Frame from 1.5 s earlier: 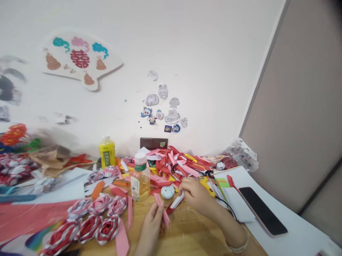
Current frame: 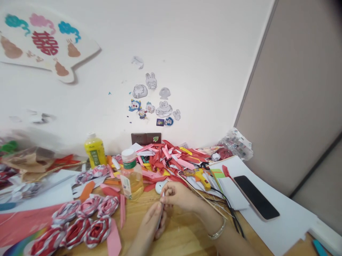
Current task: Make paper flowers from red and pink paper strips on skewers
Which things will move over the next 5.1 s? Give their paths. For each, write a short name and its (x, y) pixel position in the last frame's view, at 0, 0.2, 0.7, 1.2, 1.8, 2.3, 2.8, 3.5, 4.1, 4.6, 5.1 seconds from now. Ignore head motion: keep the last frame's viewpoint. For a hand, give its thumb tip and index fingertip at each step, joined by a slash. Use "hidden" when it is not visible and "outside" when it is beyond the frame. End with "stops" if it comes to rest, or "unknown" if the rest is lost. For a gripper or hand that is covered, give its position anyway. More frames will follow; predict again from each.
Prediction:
bundle of pink and white folded paper strips: (160, 215) (160, 214) (159, 203) (154, 200) (152, 199) (151, 201) (149, 203) (149, 203) (155, 210) (157, 202) (152, 202)
pink folded paper strip: hidden hidden hidden hidden hidden (158, 201) (156, 198) (158, 200) (157, 208) hidden hidden
left hand: (162, 202)/(166, 213) (162, 203)/(166, 214) (157, 201)/(161, 210) (152, 198)/(160, 206) (151, 195)/(157, 207) unknown
right hand: (158, 203)/(162, 197) (157, 202)/(161, 197) (156, 177)/(153, 176) (147, 175)/(148, 169) (149, 171)/(150, 173) (162, 203)/(161, 208) (164, 206)/(162, 211) (166, 208)/(164, 215) (161, 215)/(160, 227) (163, 214)/(159, 216) (161, 215)/(161, 221)

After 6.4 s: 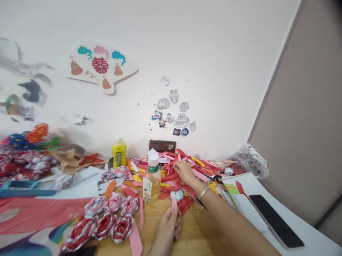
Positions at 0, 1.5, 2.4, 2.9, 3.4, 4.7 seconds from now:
bundle of pink and white folded paper strips: (174, 207) (179, 225) (170, 212) (167, 212) (169, 214) (171, 219)
white folded paper strip: hidden (181, 208) (185, 215) (171, 211) hidden hidden
left hand: (176, 205)/(177, 216) (184, 222)/(185, 226) (180, 207)/(175, 220) (168, 199)/(174, 201) unknown
right hand: (173, 167)/(173, 168) (180, 201)/(178, 201) (190, 209)/(191, 213) (175, 214)/(176, 219) (173, 216)/(173, 217) (169, 219)/(173, 204)

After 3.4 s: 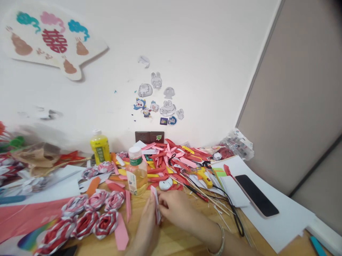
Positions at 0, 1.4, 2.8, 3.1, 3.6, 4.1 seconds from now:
bundle of pink and white folded paper strips: (156, 204) (157, 209) (154, 200) (153, 197) (153, 198) (155, 201)
right hand: (160, 205)/(161, 206) (155, 209)/(161, 194) (165, 203)/(166, 204) (159, 159)/(157, 154) (148, 153)/(149, 149) (165, 194)/(165, 196)

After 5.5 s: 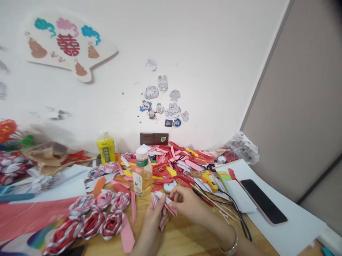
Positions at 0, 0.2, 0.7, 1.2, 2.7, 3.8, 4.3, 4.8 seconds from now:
left hand: (166, 194)/(163, 210) (166, 194)/(164, 211) (166, 196)/(160, 212) (164, 195)/(160, 209) (158, 193)/(160, 198) (160, 191)/(160, 210) (163, 192)/(162, 211) unknown
right hand: (171, 204)/(170, 202) (171, 201)/(172, 200) (167, 204)/(171, 211) (167, 203)/(171, 211) (163, 209)/(159, 204) (162, 205)/(159, 210) (167, 205)/(158, 204) (158, 161)/(158, 158)

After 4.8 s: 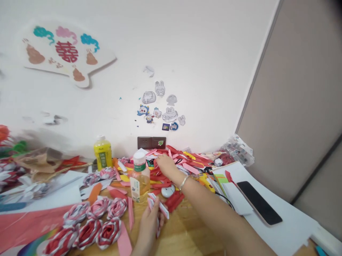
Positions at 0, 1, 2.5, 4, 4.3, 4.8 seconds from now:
bundle of pink and white folded paper strips: (156, 206) (159, 207) (157, 206) (159, 211) (159, 209) (161, 211)
right hand: (157, 165)/(156, 162) (163, 192)/(160, 196) (151, 160)/(152, 158) (166, 210)/(160, 208) (172, 200)/(165, 201) (170, 205)/(161, 205)

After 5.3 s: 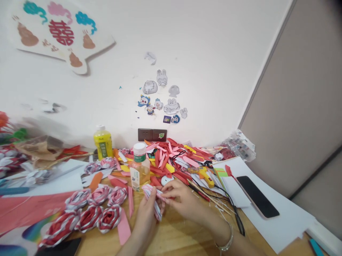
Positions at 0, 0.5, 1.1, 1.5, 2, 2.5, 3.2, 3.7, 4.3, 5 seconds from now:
bundle of pink and white folded paper strips: (155, 199) (163, 203) (168, 208) (174, 216) (179, 204) (173, 208) (169, 203) (167, 201) (168, 217) (172, 202)
left hand: (160, 186)/(161, 194) (168, 191)/(171, 200) (174, 198)/(178, 212) (177, 202)/(185, 212) (167, 190)/(168, 202) (167, 191)/(166, 206) (176, 197)/(177, 202) (176, 196)/(175, 202) (172, 195)/(180, 211) (174, 197)/(178, 207)
right hand: (163, 199)/(158, 200) (170, 231)/(161, 183) (170, 207)/(162, 186) (171, 196)/(168, 202) (176, 186)/(178, 190) (172, 187)/(174, 193) (171, 189)/(173, 192) (173, 186)/(175, 191) (166, 201)/(168, 205) (171, 190)/(172, 194)

